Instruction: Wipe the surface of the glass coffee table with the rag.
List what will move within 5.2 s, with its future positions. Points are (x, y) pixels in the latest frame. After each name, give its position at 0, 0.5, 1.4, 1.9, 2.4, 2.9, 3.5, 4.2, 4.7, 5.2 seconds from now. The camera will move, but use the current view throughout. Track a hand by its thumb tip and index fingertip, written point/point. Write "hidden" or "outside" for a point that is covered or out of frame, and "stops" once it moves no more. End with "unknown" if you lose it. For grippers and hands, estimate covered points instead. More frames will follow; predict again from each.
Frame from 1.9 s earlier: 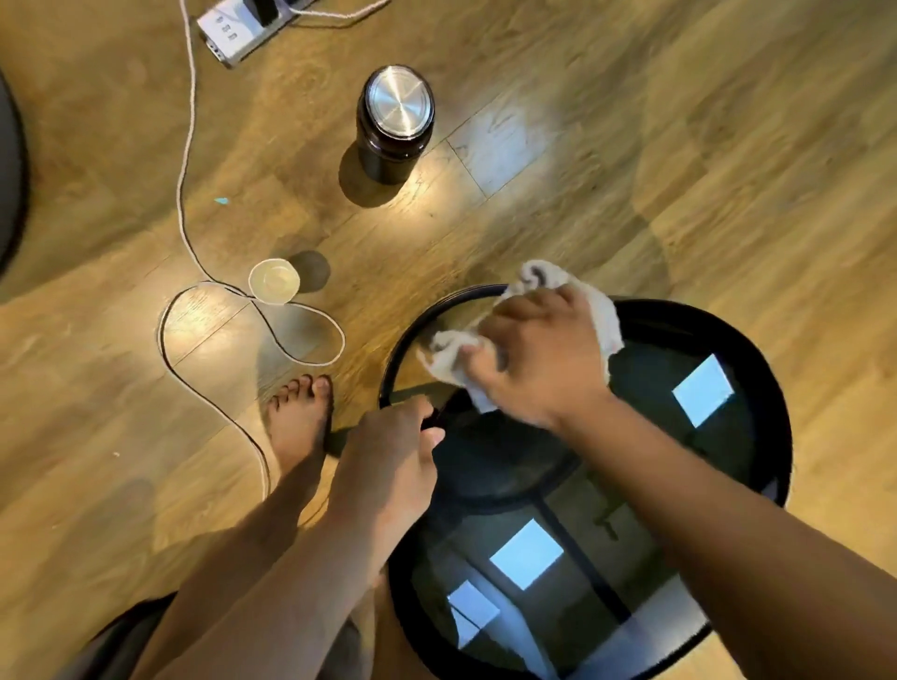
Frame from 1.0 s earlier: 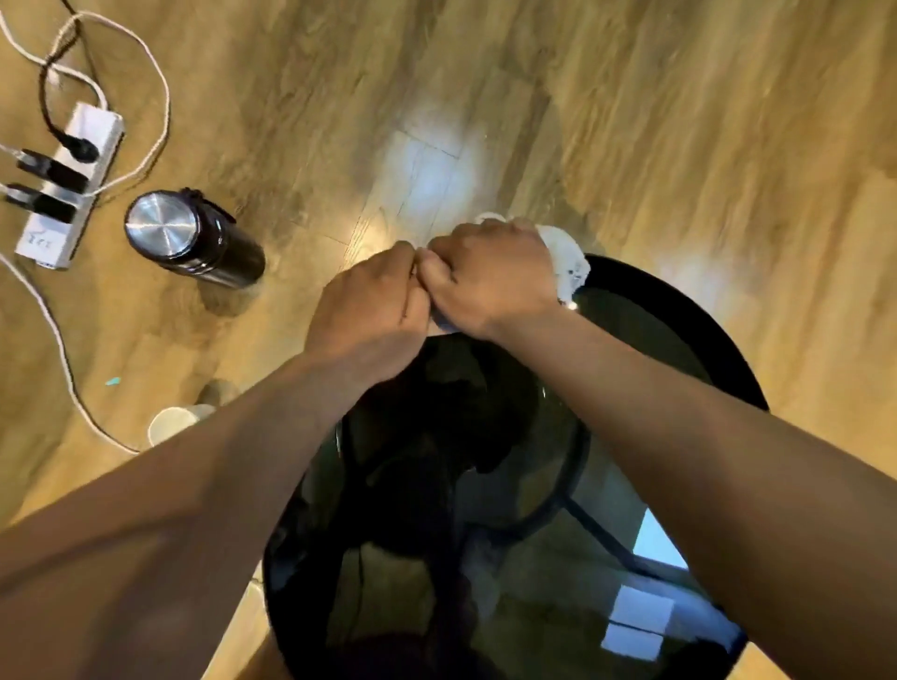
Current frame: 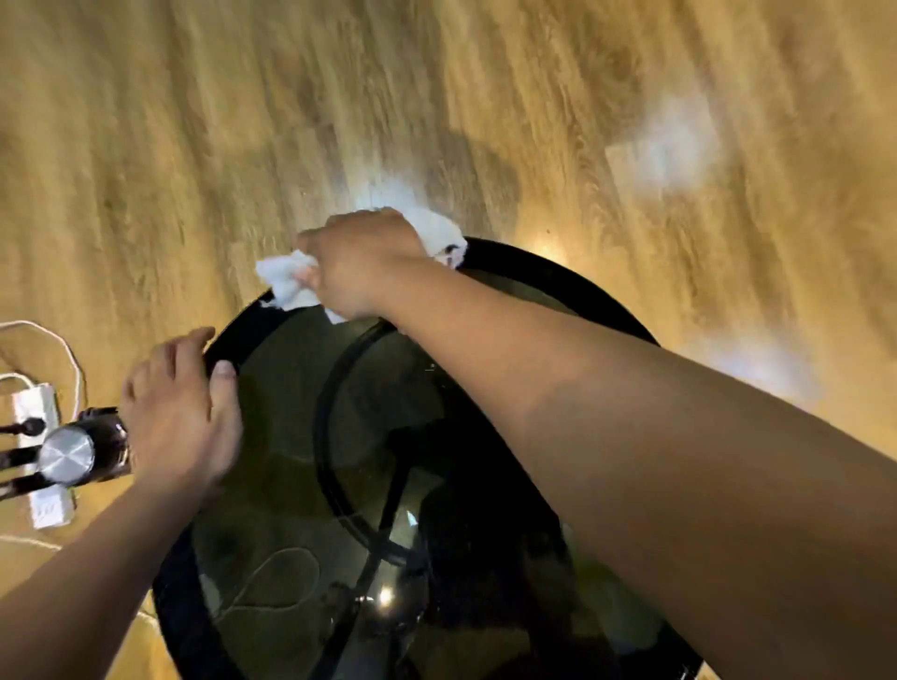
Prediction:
white cloth rag: (364, 255) (663, 415) (715, 529) (604, 333) outside (733, 428) (665, 455) (682, 601) outside (173, 548)
left hand: (219, 360)/(204, 336) (526, 283)/(504, 243) (519, 269)/(485, 223) (510, 271)/(484, 221) (608, 636)/(730, 543) (662, 442)/(745, 336) (662, 439)/(741, 331) (629, 484)/(634, 390) (233, 679)/(218, 642) outside
right hand: (309, 266)/(326, 253) (680, 383)/(672, 382) (726, 513)/(698, 480) (631, 316)/(623, 299) outside (778, 429)/(785, 395) (707, 432)/(699, 414) (738, 601)/(724, 575) (362, 667)/(361, 643) (149, 601)/(187, 532)

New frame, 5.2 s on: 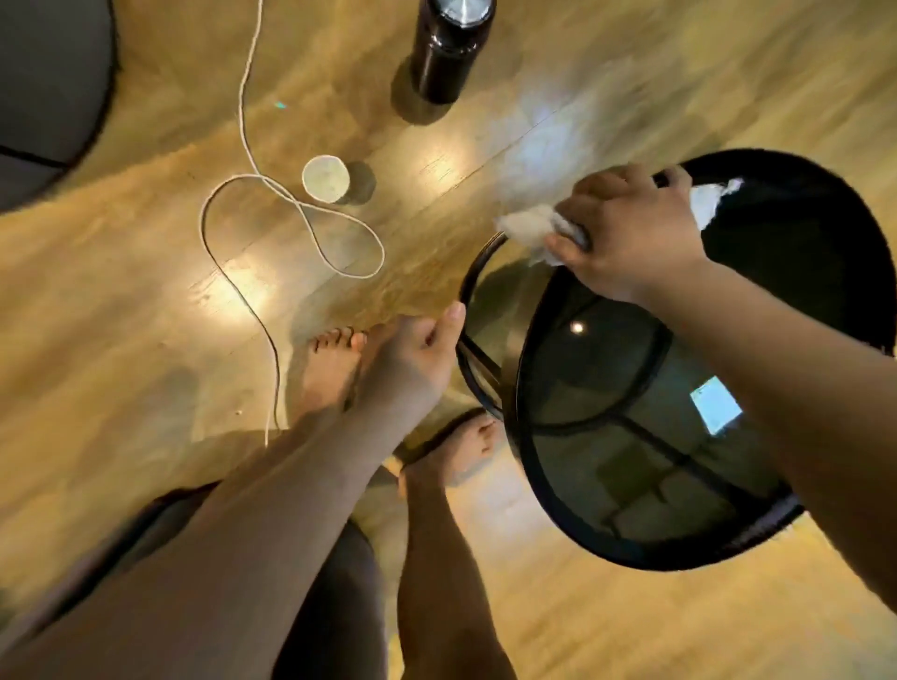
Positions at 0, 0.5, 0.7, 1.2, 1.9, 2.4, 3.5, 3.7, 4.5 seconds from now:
white cloth rag: (589, 224) (547, 456) (543, 375) (537, 482) (685, 631) (699, 527) (665, 491) (708, 444) (782, 312)
left hand: (455, 302)/(448, 366) (473, 299)/(487, 313) (483, 304)/(496, 323) (585, 310)/(596, 318) (677, 635)/(700, 627) (618, 523)/(660, 487) (686, 479)/(678, 459) (706, 444)/(719, 449) (656, 250)/(640, 174)
right hand: (553, 226)/(569, 216) (552, 541)/(546, 526) (516, 419)/(527, 396) (464, 526)/(476, 517) (728, 646)/(707, 608) (730, 502)/(734, 494) (715, 464)/(713, 444) (738, 421)/(727, 397) (811, 267)/(814, 259)

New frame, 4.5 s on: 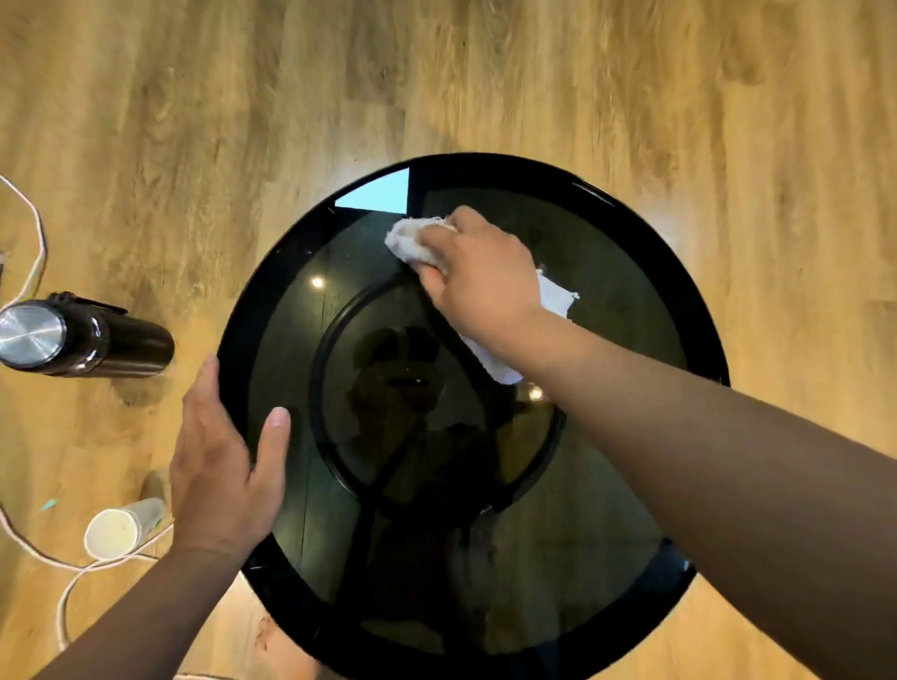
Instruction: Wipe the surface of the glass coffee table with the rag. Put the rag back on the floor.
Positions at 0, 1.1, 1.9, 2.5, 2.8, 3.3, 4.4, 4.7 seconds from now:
white cloth rag: (479, 294) (629, 372) (618, 513) (696, 587) (473, 673) (355, 575) (663, 668) outside
left hand: (276, 412)/(212, 362) (264, 416)/(211, 363) (185, 389)/(218, 377) (208, 426)/(209, 353) (215, 439)/(217, 365) (309, 618)/(322, 541) outside/(691, 674) outside
right hand: (446, 250)/(451, 233) (637, 319)/(644, 304) (633, 496)/(642, 457) (698, 564)/(701, 520) (458, 656)/(484, 600) (388, 538)/(445, 462) (734, 540)/(686, 520) (859, 554)/(730, 566)

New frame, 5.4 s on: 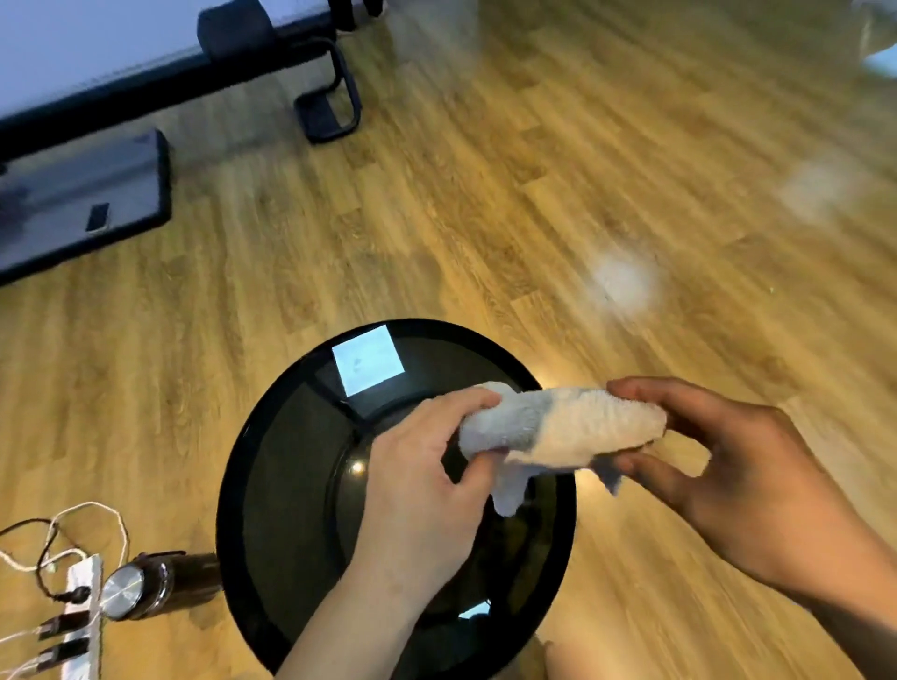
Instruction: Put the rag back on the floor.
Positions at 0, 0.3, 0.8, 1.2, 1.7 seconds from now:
white cloth rag: (558, 432) (791, 523) (764, 634) (712, 597) (673, 552)
left hand: (516, 446)/(523, 400) (737, 488)/(728, 476) (738, 636)/(739, 580) (692, 587)/(685, 575) (647, 545)/(634, 529)
right hand: (613, 455)/(610, 412) (833, 514)/(857, 520) (796, 656)/(812, 603) (731, 592)/(731, 596) (702, 562)/(713, 552)

